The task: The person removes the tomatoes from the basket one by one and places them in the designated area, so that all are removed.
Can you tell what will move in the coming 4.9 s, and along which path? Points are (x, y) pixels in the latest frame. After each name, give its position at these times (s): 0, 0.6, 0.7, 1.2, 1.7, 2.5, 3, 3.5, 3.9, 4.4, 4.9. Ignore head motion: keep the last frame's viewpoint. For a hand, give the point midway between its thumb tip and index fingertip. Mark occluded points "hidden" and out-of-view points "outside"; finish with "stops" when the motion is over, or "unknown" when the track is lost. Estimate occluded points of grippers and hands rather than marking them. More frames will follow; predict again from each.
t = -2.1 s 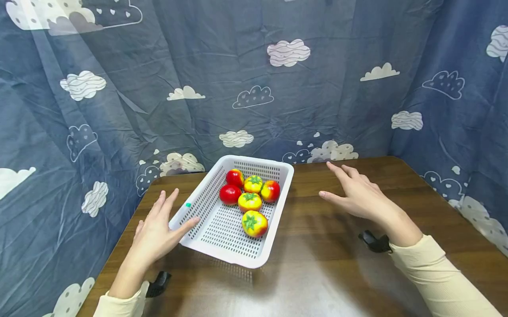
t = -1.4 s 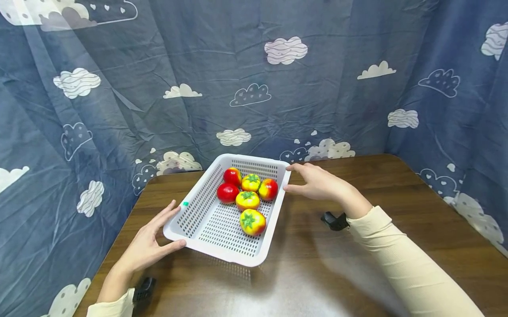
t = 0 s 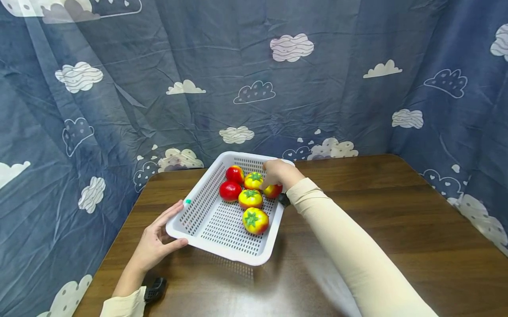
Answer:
yellow-red tomato with green stem: (272, 189) (269, 190) (268, 190) (267, 192) (266, 193) (266, 184) (266, 178) (271, 173) (277, 169) (285, 165) (292, 163)
right hand: (269, 179) (271, 184) (272, 186) (274, 192) (272, 190) (270, 182) (272, 176) (278, 172) (285, 168) (292, 165) (298, 161)

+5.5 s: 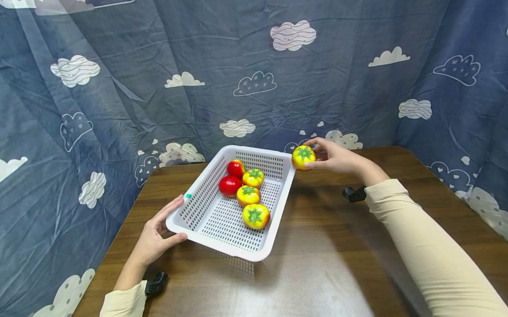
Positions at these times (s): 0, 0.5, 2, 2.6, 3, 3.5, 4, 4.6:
yellow-red tomato with green stem: (303, 158) (311, 161) (316, 177) stops
right hand: (310, 156) (319, 160) (323, 175) stops

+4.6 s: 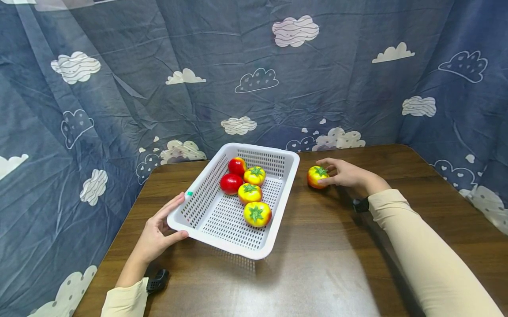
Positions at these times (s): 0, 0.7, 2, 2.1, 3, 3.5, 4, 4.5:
right hand: (323, 173) (324, 166) (295, 152) (292, 152) (276, 154) (269, 158) (266, 158) (263, 161)

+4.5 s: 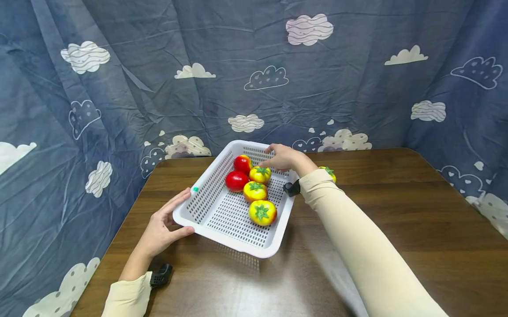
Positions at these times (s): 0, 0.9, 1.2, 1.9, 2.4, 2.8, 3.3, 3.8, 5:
yellow-red tomato with green stem: (260, 174) (260, 174) (260, 175) (260, 175) (260, 174) (259, 174) (259, 172) (261, 168) (271, 164)
right hand: (270, 160) (267, 166) (267, 167) (265, 171) (264, 172) (264, 172) (263, 169) (266, 164) (276, 160)

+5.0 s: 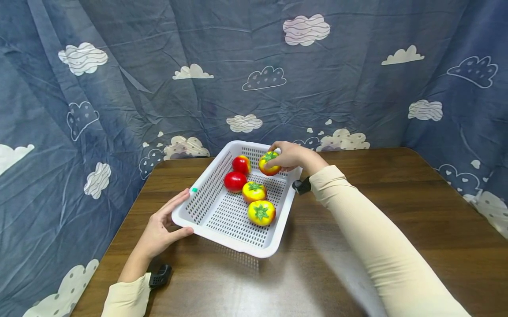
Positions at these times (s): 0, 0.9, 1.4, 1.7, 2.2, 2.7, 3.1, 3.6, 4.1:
yellow-red tomato with green stem: (270, 164) (272, 162) (273, 162) (276, 162) (280, 160) (284, 161) (286, 161) (290, 161) (293, 161)
right hand: (274, 160) (276, 158) (277, 158) (279, 158) (283, 157) (288, 158) (289, 158) (292, 158) (294, 158)

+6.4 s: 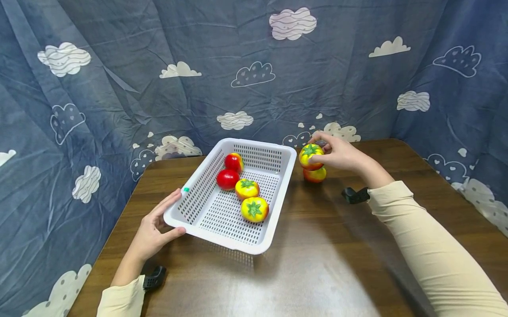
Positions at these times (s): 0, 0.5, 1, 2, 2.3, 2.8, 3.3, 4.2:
yellow-red tomato with green stem: (312, 157) (325, 156) (336, 156) (347, 167) (342, 173) (338, 171) stops
right hand: (314, 153) (327, 151) (339, 150) (350, 162) (346, 167) (344, 165) (344, 165) (346, 162)

